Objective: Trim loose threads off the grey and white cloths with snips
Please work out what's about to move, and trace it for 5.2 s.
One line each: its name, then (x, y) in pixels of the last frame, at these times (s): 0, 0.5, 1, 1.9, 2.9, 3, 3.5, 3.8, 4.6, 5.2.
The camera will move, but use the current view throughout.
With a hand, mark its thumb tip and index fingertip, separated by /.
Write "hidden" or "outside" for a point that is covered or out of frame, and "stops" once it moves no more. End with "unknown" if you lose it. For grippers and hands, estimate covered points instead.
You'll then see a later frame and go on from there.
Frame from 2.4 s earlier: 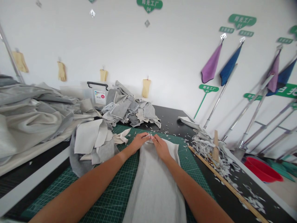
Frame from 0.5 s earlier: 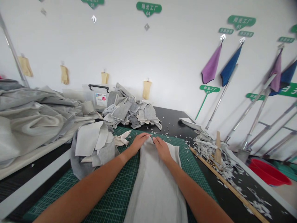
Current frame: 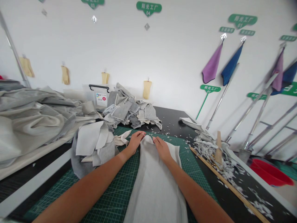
light grey cloth: (157, 185) (158, 186) (157, 186) (157, 185) (157, 179) (158, 179) (163, 176) (162, 177) (162, 180) (161, 180)
left hand: (145, 133)/(147, 134) (148, 136)/(150, 136) (146, 135)/(148, 132) (146, 133)/(148, 135) (140, 138)/(144, 134) (145, 139)/(150, 136) (175, 150)/(174, 145) (175, 152)/(176, 145) (175, 147)/(175, 148) (177, 147)/(175, 148)
right hand: (155, 138)/(156, 145) (155, 138)/(156, 145) (155, 138)/(155, 145) (156, 137)/(155, 144) (171, 134)/(168, 141) unknown

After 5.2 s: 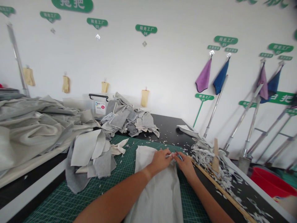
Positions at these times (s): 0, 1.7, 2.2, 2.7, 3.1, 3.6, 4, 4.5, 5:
light grey cloth: (158, 191) (155, 208) (155, 208) (155, 205) (155, 204) (156, 198) (158, 189) (159, 181) (155, 177)
blue-handled thread snips: (180, 157) hidden hidden hidden hidden (177, 157) (178, 157) (174, 161) (175, 172)
thin metal pick tool: (168, 155) (167, 152) (166, 152) (166, 153) (167, 153) (165, 150) (167, 144) (161, 129) (154, 117)
left hand: (173, 155)/(172, 156) (172, 153)/(173, 154) (171, 153)/(173, 154) (171, 154)/(173, 155) (171, 154)/(172, 155) (169, 151)/(171, 152) (171, 143)/(172, 143) (166, 127)/(167, 127) (159, 115)/(161, 116)

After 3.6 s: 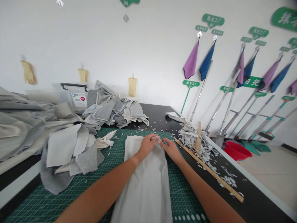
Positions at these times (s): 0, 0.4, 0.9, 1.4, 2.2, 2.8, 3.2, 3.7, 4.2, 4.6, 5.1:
light grey cloth: (146, 181) (147, 173) (147, 167) (142, 164) (138, 160) (140, 155) (141, 150) (140, 155) (138, 139) (128, 131) (140, 169)
blue-handled thread snips: (164, 142) (166, 142) (162, 146) (163, 156) (162, 155) (157, 150) (159, 149) (153, 145) (169, 136) (194, 133) (174, 140)
thin metal pick tool: (154, 138) (154, 132) (147, 117) (138, 104) (127, 95) (127, 94) (121, 90) (127, 93) (100, 78) (75, 76) hidden
left hand: (158, 137)/(159, 138) (158, 130)/(159, 130) (152, 115)/(154, 115) (143, 102)/(146, 102) (135, 90)/(137, 91) (135, 88)/(137, 89) (129, 85)/(131, 85) (138, 86)/(141, 87) (111, 71)/(115, 72) (91, 71)/(94, 74) (109, 129)/(111, 129)
right hand: (161, 142)/(162, 146) (163, 142)/(163, 145) (158, 148)/(160, 152) (160, 160)/(162, 162) (154, 156)/(156, 158) (151, 147)/(154, 147) (151, 144)/(159, 152) (143, 142)/(149, 140) (167, 136)/(166, 135) (185, 136)/(184, 136) (171, 142)/(182, 151)

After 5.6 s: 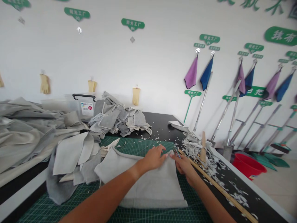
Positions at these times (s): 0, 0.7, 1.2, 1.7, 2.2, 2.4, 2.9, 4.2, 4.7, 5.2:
left hand: (167, 155)/(166, 151) (166, 156)/(165, 161) (165, 154)/(165, 159) (166, 157)/(166, 158) (165, 156)/(167, 157) stops

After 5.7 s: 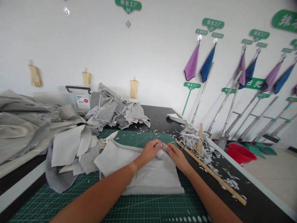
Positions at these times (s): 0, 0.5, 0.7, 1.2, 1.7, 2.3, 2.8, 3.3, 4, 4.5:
light grey cloth: (142, 173) (142, 173) (141, 173) (141, 172) (140, 172) (140, 172) (142, 170) (138, 156) (156, 123) (143, 163)
blue-handled thread snips: hidden hidden hidden hidden hidden (167, 150) (169, 151) (170, 154) (246, 114) (171, 135)
thin metal pick tool: (157, 144) (157, 145) (157, 145) (157, 145) (156, 145) (156, 145) (155, 136) (145, 115) (86, 54) hidden
left hand: (162, 145)/(163, 146) (162, 146)/(164, 147) (162, 146)/(164, 147) (161, 146)/(163, 147) (162, 146)/(164, 148) (162, 145)/(163, 147) (160, 135)/(161, 137) (151, 111)/(153, 113) (104, 50)/(112, 59) (125, 127)/(127, 127)
right hand: (166, 146)/(166, 151) (166, 148)/(166, 152) (166, 147)/(165, 152) (165, 149)/(165, 152) (165, 149)/(165, 153) (163, 149)/(165, 150) (163, 152)/(169, 158) (162, 157)/(165, 161) (224, 114)/(235, 128) (167, 135)/(175, 143)

